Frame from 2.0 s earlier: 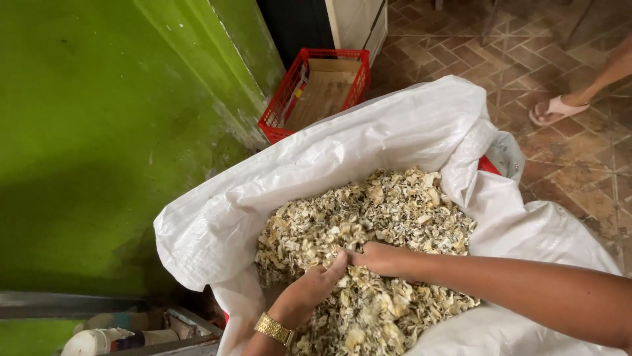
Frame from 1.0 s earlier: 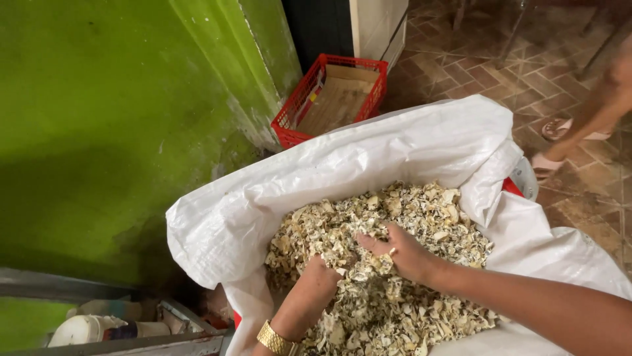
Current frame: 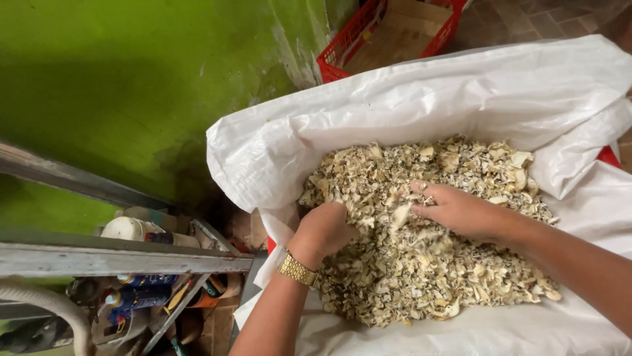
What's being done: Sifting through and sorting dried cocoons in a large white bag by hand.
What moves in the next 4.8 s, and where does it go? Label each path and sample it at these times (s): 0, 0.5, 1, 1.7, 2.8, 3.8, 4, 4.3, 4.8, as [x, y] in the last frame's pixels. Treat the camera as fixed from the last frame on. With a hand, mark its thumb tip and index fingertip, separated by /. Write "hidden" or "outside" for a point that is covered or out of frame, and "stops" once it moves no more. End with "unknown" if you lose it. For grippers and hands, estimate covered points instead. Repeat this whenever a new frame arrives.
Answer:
pile of dried beige cocoons: [420, 229] [419, 231] [416, 229] [416, 230] [418, 219] [415, 218] [412, 215] [412, 215] [417, 218]
left hand: [359, 231]/[343, 235] [362, 234]/[337, 240] [359, 233]/[337, 237] [356, 233]/[337, 237] [362, 205]/[332, 220] [404, 215]/[370, 228] [390, 222]/[360, 233] [385, 219]/[365, 230] [380, 203]/[376, 217]
right hand: [403, 205]/[409, 192] [406, 202]/[421, 219] [418, 215]/[387, 211] [414, 206]/[397, 200] [438, 233]/[445, 245] [396, 219]/[413, 219] [386, 222]/[409, 178] [403, 220]/[399, 183] [413, 216]/[400, 185]

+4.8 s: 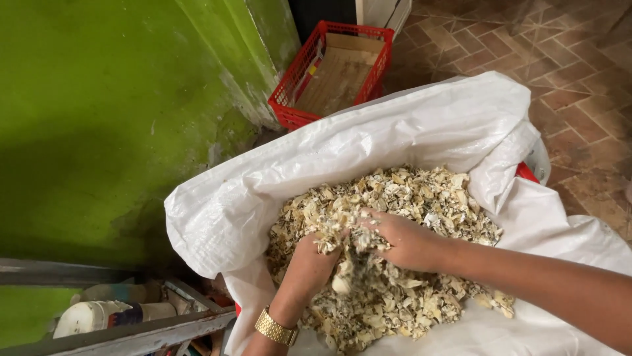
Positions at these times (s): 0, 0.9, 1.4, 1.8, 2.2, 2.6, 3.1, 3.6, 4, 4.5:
pile of dried beige cocoons: [379, 252] [384, 251] [390, 254] [386, 256] [386, 256] [394, 249] [391, 247] [395, 259] [396, 261] [387, 259]
left hand: [342, 243]/[341, 259] [353, 241]/[329, 263] [307, 215]/[287, 205] [301, 211]/[309, 229] [316, 205]/[316, 218] [329, 203]/[323, 219] [319, 268]/[342, 271] [329, 221]/[344, 229] [318, 223]/[305, 236] [432, 287]/[414, 241]
right hand: [375, 252]/[359, 221] [369, 268]/[369, 250] [373, 272]/[367, 250] [380, 190]/[375, 180] [359, 199]/[370, 184] [347, 219]/[369, 223] [356, 287]/[334, 231] [370, 251]/[375, 256] [392, 232]/[355, 223] [412, 198]/[409, 193]

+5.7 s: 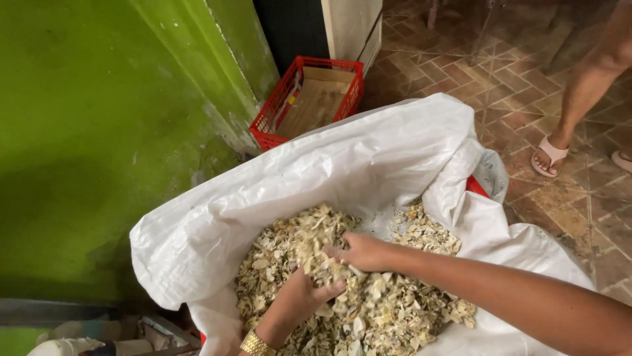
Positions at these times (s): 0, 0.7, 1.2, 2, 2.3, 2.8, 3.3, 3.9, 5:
left hand: [341, 283]/[315, 302] [316, 277]/[326, 277] [323, 272]/[324, 266] [306, 257]/[306, 268] [302, 253]/[302, 254] [288, 254]/[301, 251] [285, 239]/[283, 241] [293, 243]/[305, 257] [290, 256]/[285, 238]
right hand: [319, 249]/[342, 238] [355, 271]/[330, 235] [347, 262]/[344, 217] [342, 220]/[346, 217] [352, 236]/[336, 238] [354, 226]/[339, 218] [351, 221]/[336, 219] [348, 224]/[367, 236] [401, 251]/[413, 255]

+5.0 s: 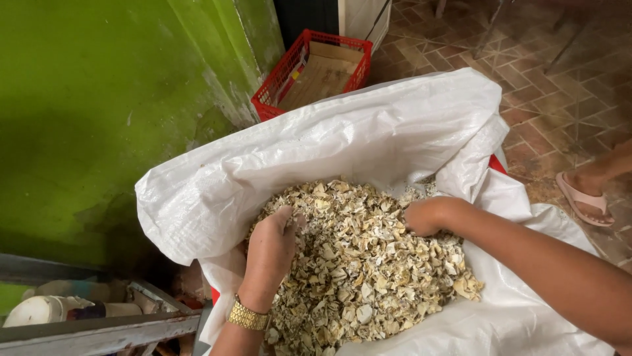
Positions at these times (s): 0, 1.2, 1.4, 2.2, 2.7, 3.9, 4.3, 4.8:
pile of dried beige cocoons: [357, 262] [352, 254] [356, 253] [355, 262] [353, 256] [354, 260] [344, 253] [336, 253]
left hand: [299, 226]/[294, 209] [323, 259]/[338, 238] [335, 253]/[343, 251] [320, 238]/[324, 233] [300, 221]/[312, 222] [303, 240]/[298, 211] [387, 260]/[411, 259] [397, 286]/[429, 263]
right hand: [404, 232]/[414, 237] [370, 237]/[350, 203] [368, 230]/[348, 221] [361, 204]/[349, 209] [365, 189]/[366, 172] [379, 192]/[388, 205] [379, 183]/[376, 174] [398, 202]/[413, 204]

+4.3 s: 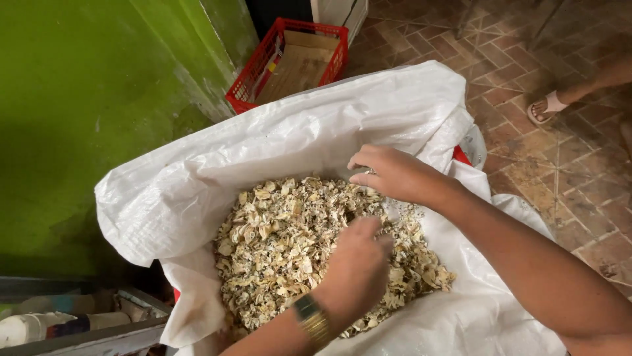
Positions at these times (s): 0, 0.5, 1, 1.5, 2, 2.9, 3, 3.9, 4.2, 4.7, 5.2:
pile of dried beige cocoons: [321, 255] [315, 254] [315, 261] [307, 261] [313, 260] stops
left hand: [365, 260]/[389, 256] [377, 284]/[410, 257] [293, 249]/[318, 246] [305, 239]/[318, 225] [301, 226]/[296, 194] [307, 232]/[301, 208] [306, 232]/[303, 211] [307, 233]/[302, 218] stops
right hand: [352, 181]/[350, 171] [376, 198]/[392, 199] [369, 238]/[380, 232] [352, 249]/[360, 241] [344, 215]/[357, 206] [357, 218]/[368, 205] [351, 211]/[363, 200] [348, 210]/[345, 200] [344, 201]/[334, 203] [345, 214]/[331, 209] [342, 201]/[346, 214]

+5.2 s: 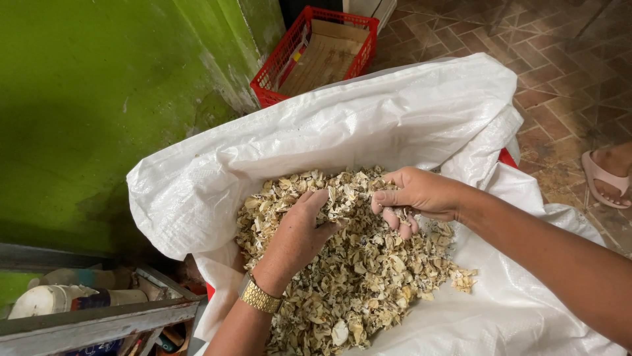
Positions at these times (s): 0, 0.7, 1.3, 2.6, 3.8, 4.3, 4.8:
left hand: [336, 228]/[330, 212] [320, 216]/[318, 191] [335, 199]/[334, 230] [330, 221]/[337, 211] [320, 217]/[313, 198] [321, 222]/[323, 210] [323, 219]/[333, 208]
right hand: [374, 196]/[377, 210] [368, 238]/[361, 231] [369, 201]/[363, 194] [363, 311]/[339, 290] [385, 214]/[359, 205] [373, 187]/[392, 218] [388, 200]/[370, 188]

